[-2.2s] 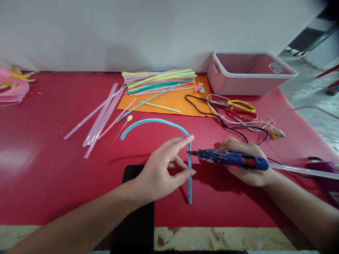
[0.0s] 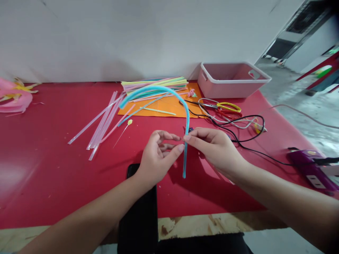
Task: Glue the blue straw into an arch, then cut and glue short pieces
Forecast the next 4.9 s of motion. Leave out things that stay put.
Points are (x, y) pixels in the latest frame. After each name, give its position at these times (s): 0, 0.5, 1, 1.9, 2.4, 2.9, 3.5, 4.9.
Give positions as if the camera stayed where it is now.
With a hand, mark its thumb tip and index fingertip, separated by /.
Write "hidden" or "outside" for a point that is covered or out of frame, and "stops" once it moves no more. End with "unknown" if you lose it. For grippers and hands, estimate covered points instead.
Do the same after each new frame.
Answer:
curved blue straw: (177, 96) (173, 88) (181, 92) (183, 122) (182, 124) (180, 123) (193, 121) (153, 120)
blue hot glue gun: (191, 131) (191, 131) (191, 131) (191, 131) (191, 131) (191, 131) (191, 131) (214, 142)
left hand: (184, 145)/(173, 139) (184, 147)/(172, 156) (179, 149)/(170, 157) (182, 156)/(172, 162) (181, 155)/(172, 162) (180, 152)/(171, 159) (185, 155)/(175, 163) (185, 141)/(175, 144)
right hand: (182, 137)/(187, 145) (173, 140)/(178, 146) (172, 127)/(181, 135) (184, 100)/(188, 106) (185, 95)/(186, 98) (184, 92)/(184, 92) (200, 85)/(201, 86) (187, 156)/(196, 154)

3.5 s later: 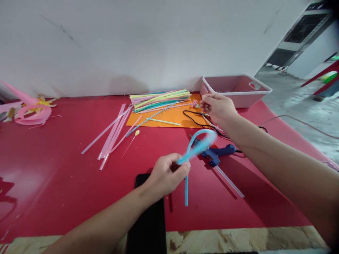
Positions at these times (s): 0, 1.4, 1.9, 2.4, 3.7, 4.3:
curved blue straw: (199, 133) (161, 132) (160, 126) (160, 128) (160, 127) (169, 131)
blue hot glue gun: (210, 153) (220, 154) (222, 151) hidden hidden (227, 159)
left hand: (192, 166)/(182, 173) (191, 152)/(182, 154) (179, 143)/(171, 139) (181, 147)/(176, 134) (188, 158)/(178, 137) (192, 168)/(191, 144)
right hand: (203, 98)/(204, 99) (194, 167)/(202, 165) (196, 166)/(207, 160) unknown

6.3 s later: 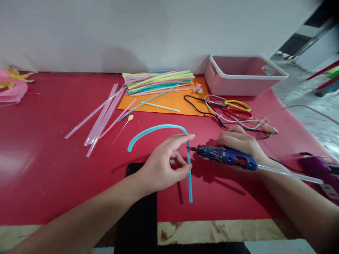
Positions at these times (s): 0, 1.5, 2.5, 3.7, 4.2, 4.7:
curved blue straw: (176, 127) (175, 119) stops
blue hot glue gun: (225, 156) (232, 157) (223, 162) (227, 160) (230, 160) (231, 159)
right hand: (219, 154)/(215, 150) (220, 157)/(218, 154) (220, 149)/(216, 152) (225, 161)/(220, 150) (225, 159)/(221, 151) (224, 157)/(221, 151)

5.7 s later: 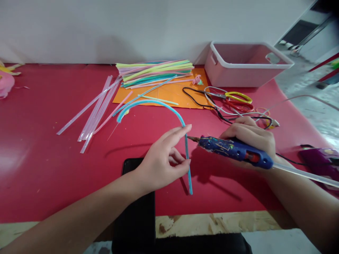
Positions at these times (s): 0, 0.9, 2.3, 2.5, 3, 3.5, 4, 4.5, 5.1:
curved blue straw: (171, 109) (172, 109) (177, 116) (178, 117) (178, 120) (178, 121) (168, 115) (171, 117) (190, 125)
blue hot glue gun: (233, 150) (233, 153) (228, 151) (229, 150) (228, 150) (228, 149) (219, 132) (206, 133) (206, 133)
left hand: (189, 162)/(192, 127) (190, 163)/(193, 126) (191, 165)/(196, 128) (192, 165)/(198, 129) (192, 166)/(199, 130) (191, 167)/(197, 130) (188, 151)/(179, 117) (190, 150)/(182, 116) (187, 162)/(202, 123)
right hand: (224, 146)/(221, 145) (223, 152)/(220, 148) (219, 151)/(216, 146) (219, 150)/(217, 145) (220, 143)/(216, 141) (222, 145)/(215, 140) (220, 134)/(216, 126) (229, 142)/(223, 141) (190, 162)/(194, 154)

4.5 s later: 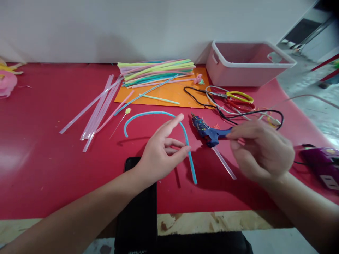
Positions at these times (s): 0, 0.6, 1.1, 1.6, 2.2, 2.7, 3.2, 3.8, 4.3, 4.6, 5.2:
curved blue straw: (172, 116) (192, 124) (177, 129) (170, 128) (154, 118) (164, 105) (175, 97) (182, 102) (168, 109) (169, 94) (168, 87)
blue hot glue gun: (207, 132) (207, 132) (207, 132) (207, 132) (207, 132) (207, 132) (207, 132) (207, 132) (207, 132) (211, 135) (237, 137)
left hand: (192, 148)/(183, 115) (189, 161)/(204, 122) (189, 142)/(190, 138) (187, 139)/(168, 139) (174, 129)/(157, 127) (185, 131)/(174, 132) (193, 145)/(188, 128) (191, 146)/(184, 123) (188, 145)/(182, 120) (189, 148)/(184, 124) (191, 152)/(188, 125)
right hand: (230, 141)/(225, 140) (191, 160)/(195, 153) (192, 162)/(196, 175) (193, 165)/(194, 177) (194, 169)/(201, 174) (192, 164)/(197, 170) (194, 158)/(195, 163) (196, 167)/(191, 170) (232, 138)/(218, 126) (225, 140)/(215, 129) (219, 147)/(221, 142)

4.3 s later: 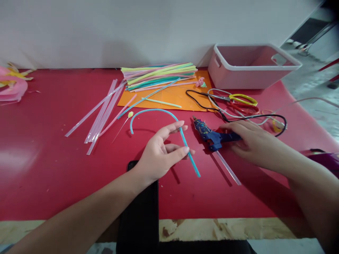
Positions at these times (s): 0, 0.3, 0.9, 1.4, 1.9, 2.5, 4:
curved blue straw: (169, 114) (170, 98) (170, 92) (173, 97) (173, 98) (172, 95) (172, 107)
blue hot glue gun: (209, 135) (214, 138) (240, 142) (234, 144) (234, 144) (240, 144) (234, 143)
left hand: (190, 149)/(184, 124) (191, 152)/(186, 128) (193, 157)/(190, 129) (194, 160)/(195, 132) stops
right hand: (235, 142)/(220, 129) (228, 143)/(217, 133) (222, 152)/(224, 146) (223, 155)/(225, 149) (223, 155)/(221, 146) (224, 156)/(226, 150) (223, 154)/(221, 145)

